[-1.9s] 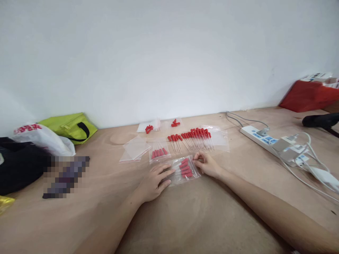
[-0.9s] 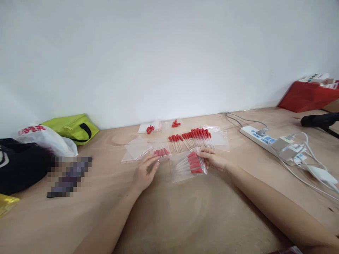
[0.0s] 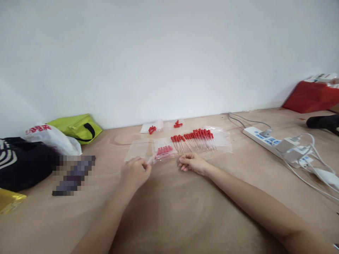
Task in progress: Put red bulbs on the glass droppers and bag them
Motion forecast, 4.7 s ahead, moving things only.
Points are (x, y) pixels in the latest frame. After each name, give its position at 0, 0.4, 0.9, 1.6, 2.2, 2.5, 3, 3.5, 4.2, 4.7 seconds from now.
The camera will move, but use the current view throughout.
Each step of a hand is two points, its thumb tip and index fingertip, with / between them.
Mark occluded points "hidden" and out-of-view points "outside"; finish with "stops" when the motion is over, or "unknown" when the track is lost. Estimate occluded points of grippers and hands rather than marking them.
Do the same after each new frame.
clear zip bag: (139, 162) (167, 176) (169, 176) (176, 171) (177, 170) (176, 170) (179, 168) (182, 169) stops
glass dropper with red bulb: (183, 143) (183, 143) (184, 141) (201, 153) (193, 161) (187, 168) (185, 168) (185, 170) stops
glass dropper with red bulb: hidden hidden hidden (181, 143) (181, 143) (181, 143) (181, 143) (181, 143) (180, 140) (204, 151)
left hand: (146, 166)/(145, 171) (183, 185)/(182, 184) (181, 188)/(183, 175) (181, 183)/(182, 171) (181, 181)/(181, 163) (181, 179)/(182, 163) (176, 175)/(179, 164) (173, 178)/(176, 172) stops
right hand: (178, 161)/(180, 162) (192, 149)/(189, 149) (187, 142)/(186, 135) (198, 152)/(205, 142) (195, 155)/(196, 155) (191, 170)/(190, 167) (193, 168)/(189, 168) (193, 167)/(193, 172) (182, 140)/(183, 135) (204, 150)/(209, 140)

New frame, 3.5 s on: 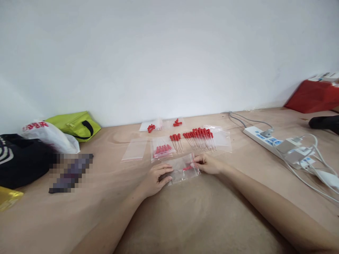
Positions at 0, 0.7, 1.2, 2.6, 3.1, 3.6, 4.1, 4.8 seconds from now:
glass dropper with red bulb: (180, 142) (179, 139) (204, 151) (182, 169) (182, 169) (183, 169) hidden hidden
glass dropper with red bulb: hidden hidden (177, 142) (177, 141) (190, 139) (202, 151) (186, 164) (181, 165)
right hand: (191, 166)/(192, 171) (181, 139)/(182, 134) (203, 149)/(209, 140) (176, 140)/(179, 137) (191, 138)/(192, 128) (203, 147)/(207, 146) (190, 162)/(193, 160) (184, 143)/(184, 139)

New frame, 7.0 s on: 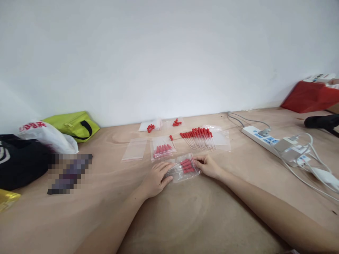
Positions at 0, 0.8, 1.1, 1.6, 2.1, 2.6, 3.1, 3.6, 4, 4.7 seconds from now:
clear zip bag: (181, 168) (181, 170) (182, 169) (182, 168) (182, 168) (182, 168) (182, 169) (189, 168) (192, 140) (174, 144)
clear zip bag: (135, 150) (135, 150) (135, 150) (135, 150) (135, 150) (135, 150) (135, 150) (135, 150) (135, 150) (150, 173)
glass dropper with red bulb: (173, 143) (195, 142) (205, 142) (205, 154) (204, 155) (190, 165) (182, 168) hidden hidden hidden
left hand: (172, 177)/(176, 165) (171, 179)/(177, 170) (171, 178)/(178, 169) (171, 178)/(178, 170) (171, 178)/(179, 170) (172, 178)/(176, 165) (171, 178)/(176, 165) (169, 174)/(173, 165) (143, 158)/(139, 151) (167, 184)/(161, 184)

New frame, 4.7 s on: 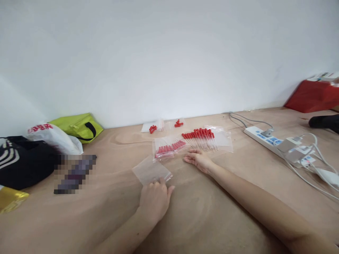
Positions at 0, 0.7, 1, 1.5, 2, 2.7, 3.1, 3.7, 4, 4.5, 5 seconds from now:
clear zip bag: (153, 174) (174, 176) (174, 178) (175, 175) (175, 175) (176, 173) (178, 168) (181, 170) stops
glass dropper with red bulb: (187, 140) (187, 139) (185, 140) (201, 152) (203, 157) (197, 161) (193, 166) (187, 170) (185, 170) (183, 171) (182, 172)
left hand: (169, 184)/(163, 185) (190, 191)/(191, 175) (182, 187)/(185, 176) (183, 183)/(185, 172) (184, 183)/(185, 171) (185, 181)/(185, 168) (189, 173)/(188, 161) (175, 180)/(178, 168) (175, 181)/(175, 170) (171, 183)/(171, 179) (170, 181)/(172, 177)
right hand: (187, 155)/(190, 151) (186, 138)/(185, 139) (181, 142)/(184, 139) (197, 149)/(201, 140) (198, 158)/(205, 144) (198, 157)/(200, 155) (195, 167)/(197, 165) (191, 168)/(191, 172) (193, 170)/(195, 166) (198, 162)/(193, 164) (198, 139)/(198, 135)

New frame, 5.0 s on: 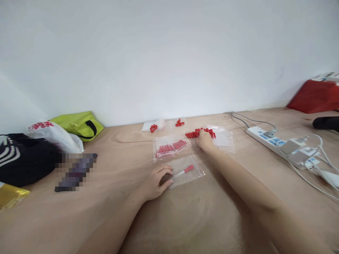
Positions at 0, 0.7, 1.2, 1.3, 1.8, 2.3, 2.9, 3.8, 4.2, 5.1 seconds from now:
glass dropper with red bulb: (202, 135) (207, 147) (200, 155) (196, 158) (186, 169) stops
glass dropper with red bulb: hidden hidden hidden hidden hidden (191, 140) (190, 139) (205, 152) (212, 150) (194, 160)
left hand: (171, 181)/(173, 177) (172, 181)/(175, 174) (171, 181)/(174, 169) (171, 180)/(174, 168) (171, 180)/(174, 168) (171, 181)/(174, 169) (171, 181)/(175, 170) (172, 181)/(177, 172) (172, 181)/(176, 170) (171, 181)/(175, 169)
right hand: (199, 138)/(199, 135) (205, 149)/(212, 134) (202, 151)/(204, 150) (199, 156)/(201, 154) (193, 164)/(193, 171) (196, 158)/(196, 163) (188, 139)/(188, 139) (203, 150)/(208, 141) (212, 147)/(217, 141) (195, 157)/(200, 157)

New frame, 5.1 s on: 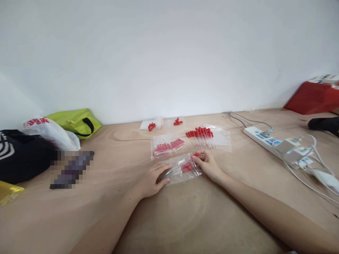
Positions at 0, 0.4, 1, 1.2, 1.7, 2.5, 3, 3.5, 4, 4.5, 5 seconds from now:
glass dropper with red bulb: (191, 159) (182, 166) (181, 167) (181, 166) (180, 166) (181, 166) (180, 166) hidden hidden hidden hidden
glass dropper with red bulb: (190, 139) (190, 139) (190, 138) (190, 138) (203, 151) (204, 150) (204, 151) (191, 157) (181, 164) stops
left hand: (168, 179)/(172, 167) (168, 179)/(172, 168) (168, 180)/(172, 169) (168, 180)/(173, 170) (167, 180)/(175, 173) (168, 180)/(175, 172) (168, 179)/(175, 173) (168, 179)/(174, 166) (168, 179)/(173, 165) (167, 180)/(175, 173) (168, 180)/(174, 169)
right hand: (192, 156)/(197, 156) (190, 160)/(189, 164) (190, 139)/(189, 139) (186, 137)/(188, 139) (201, 149)/(204, 139) (202, 148)/(209, 142) (204, 148)/(210, 143) (194, 155)/(197, 154) (188, 159)/(187, 161) (193, 141)/(192, 140) (192, 138)/(193, 129)

